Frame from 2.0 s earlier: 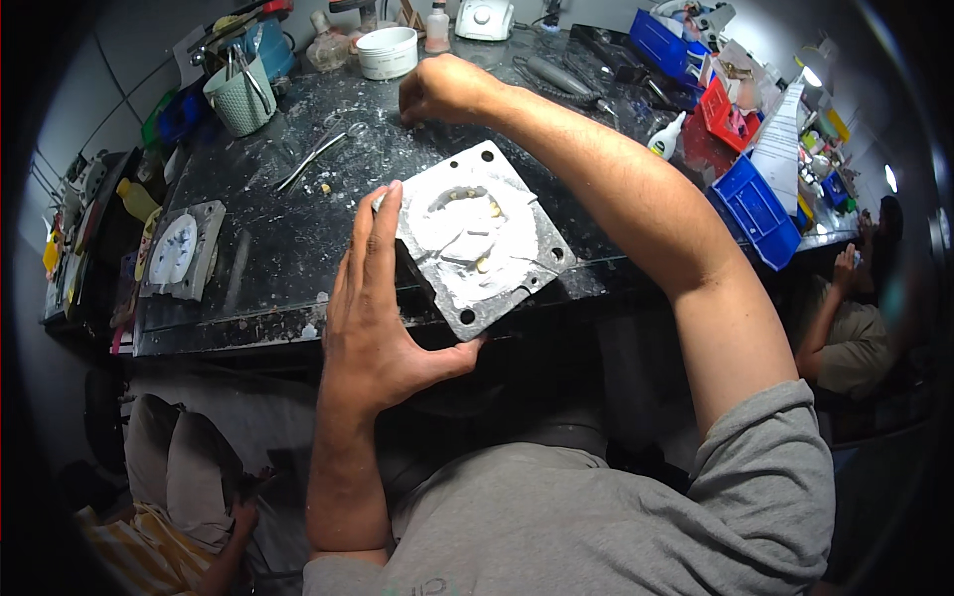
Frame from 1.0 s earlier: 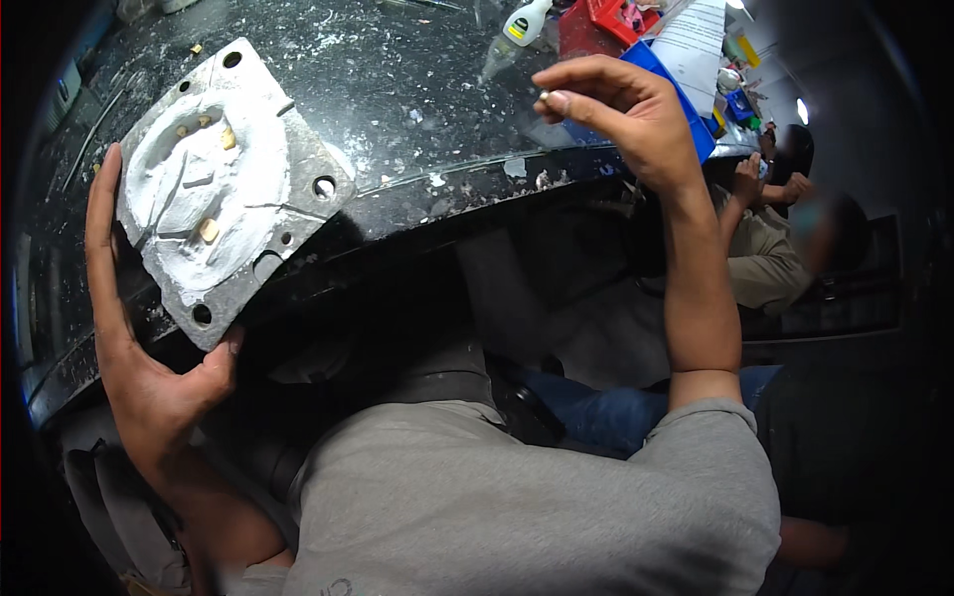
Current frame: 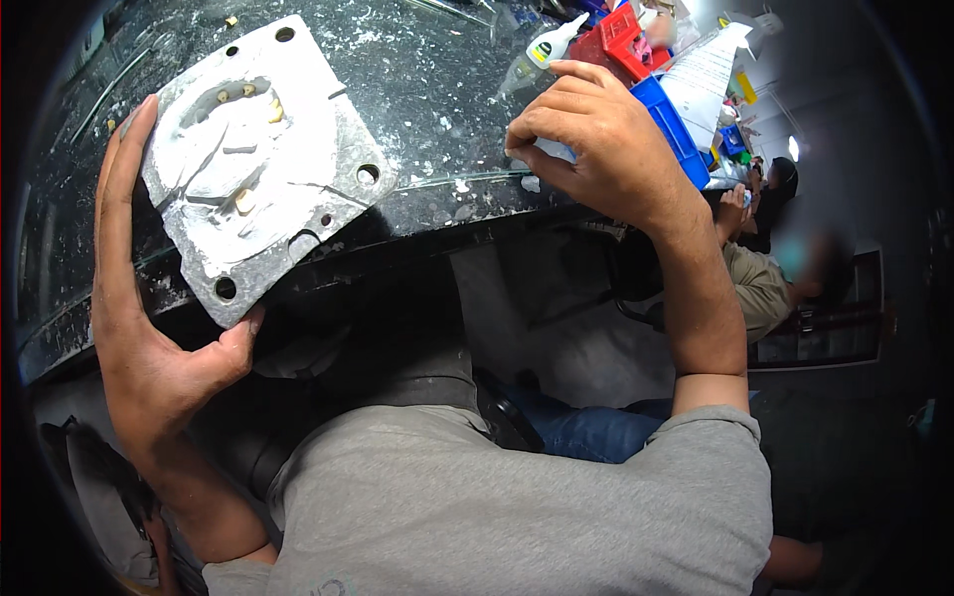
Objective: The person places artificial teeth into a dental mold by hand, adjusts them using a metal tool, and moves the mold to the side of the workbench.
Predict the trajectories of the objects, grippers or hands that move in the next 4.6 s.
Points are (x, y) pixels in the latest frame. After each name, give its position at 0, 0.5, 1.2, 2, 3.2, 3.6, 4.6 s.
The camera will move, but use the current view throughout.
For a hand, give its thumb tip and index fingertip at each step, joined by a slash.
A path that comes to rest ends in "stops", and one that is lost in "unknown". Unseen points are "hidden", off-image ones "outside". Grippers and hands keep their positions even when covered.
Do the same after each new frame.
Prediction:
small artificial tooth: (510, 155) (511, 150) (389, 79) (225, 109) stops
right hand: (523, 149)/(519, 140) (527, 143)/(518, 139) (421, 71)/(404, 52) (230, 95)/(232, 85) (267, 102)/(243, 95) (260, 105)/(243, 98) (230, 87)/(240, 65)

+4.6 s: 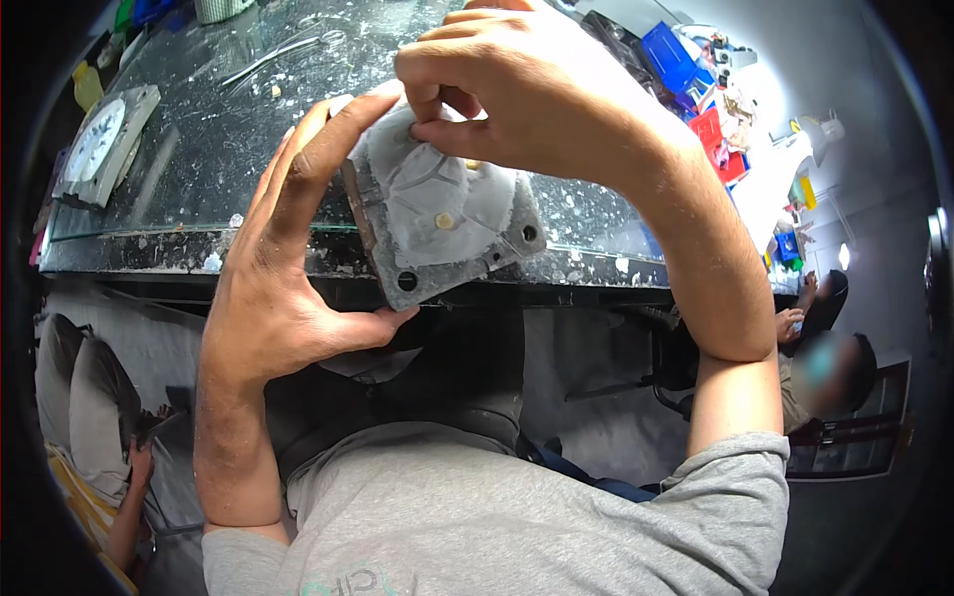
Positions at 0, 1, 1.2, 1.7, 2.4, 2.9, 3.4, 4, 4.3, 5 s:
square metal dental mold with white plaster and teeth: (444, 206) (443, 197) (441, 193) (428, 190) (422, 186) (423, 186) (431, 183) (443, 177) (443, 174) (362, 124)
left hand: (387, 308)/(385, 109) (397, 295)/(356, 98) (415, 305)/(352, 96) (430, 313)/(350, 107) (428, 306)/(344, 108) (418, 298)/(341, 104) (426, 297)/(348, 100) (440, 302)/(366, 108) (379, 273)/(319, 101) (132, 166)/(90, 126)
right hand: (427, 119)/(442, 107) (430, 108)/(429, 88) (486, 107)/(454, 89) (477, 158)/(427, 135) (489, 159)/(453, 135) (501, 178)/(476, 147) (513, 178)/(473, 151) (490, 323)/(492, 253) (498, 296)/(516, 197) (395, 207)/(367, 28)

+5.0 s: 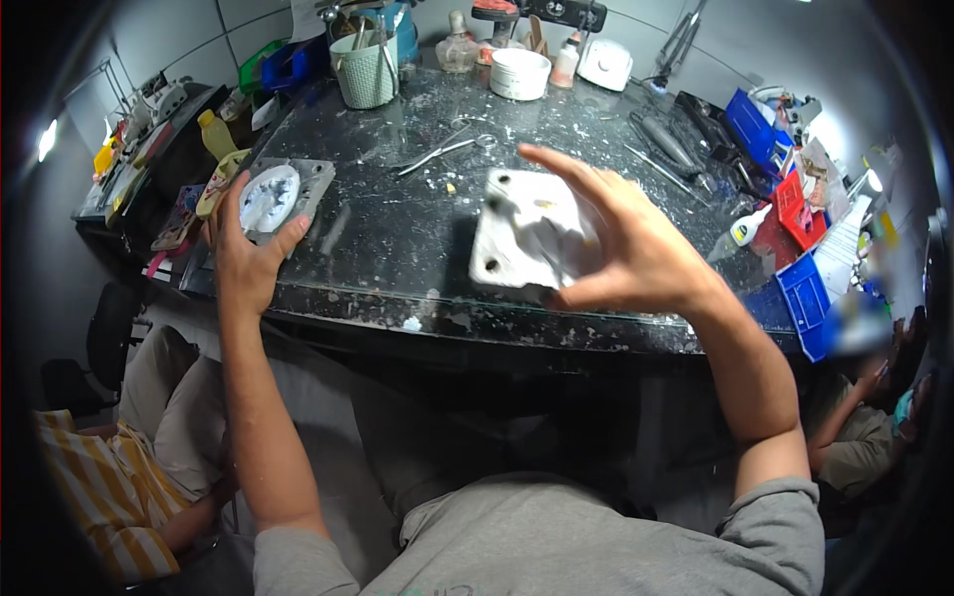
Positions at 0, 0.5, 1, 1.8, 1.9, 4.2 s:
square metal dental mold with white plaster and teeth: (540, 231) (342, 112) (325, 117) stops
metal tweezers: (434, 155) (434, 155) (434, 155) (387, 45) (387, 45) hidden
left hand: (299, 225)/(247, 179) (306, 235)/(252, 177) (300, 229)/(250, 176) (246, 217)/(217, 204) (246, 216)/(217, 204) (229, 230)/(219, 215)
right hand: (558, 292)/(529, 149) (321, 134)/(361, 80) (322, 139)/(348, 84) (406, 11)/(384, 13) outside (604, 122)/(608, 120)

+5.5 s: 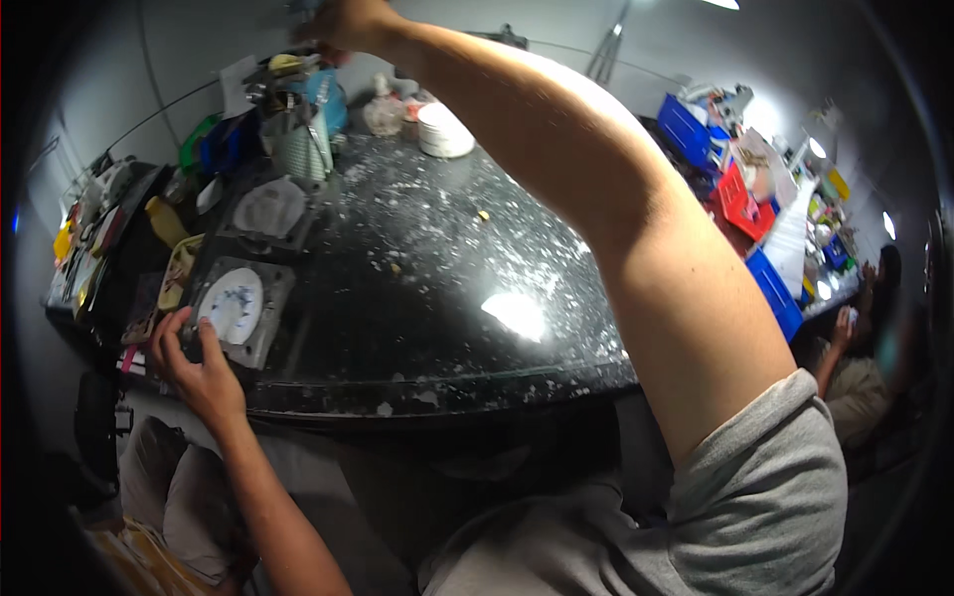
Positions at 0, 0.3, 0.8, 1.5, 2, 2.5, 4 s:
small white glue bottle with yellow label: hidden (693, 238) (693, 238) (626, 118) (603, 131) (621, 135) (621, 135)
thin metal pick: hidden hidden hidden (459, 259) (454, 218) (445, 196) (264, 75)
left hand: (198, 322)/(185, 313) (187, 321)/(174, 311) (240, 313)/(218, 283) (454, 229)/(403, 231) (447, 237)/(422, 234) (430, 206)/(403, 192) (271, 83)/(261, 74)
right hand: (289, 43)/(311, 45) (482, 41)/(495, 34) (702, 244)/(717, 229) (615, 121)/(621, 128) (590, 129)/(620, 113) (615, 171)/(612, 162) (624, 174)/(621, 177)

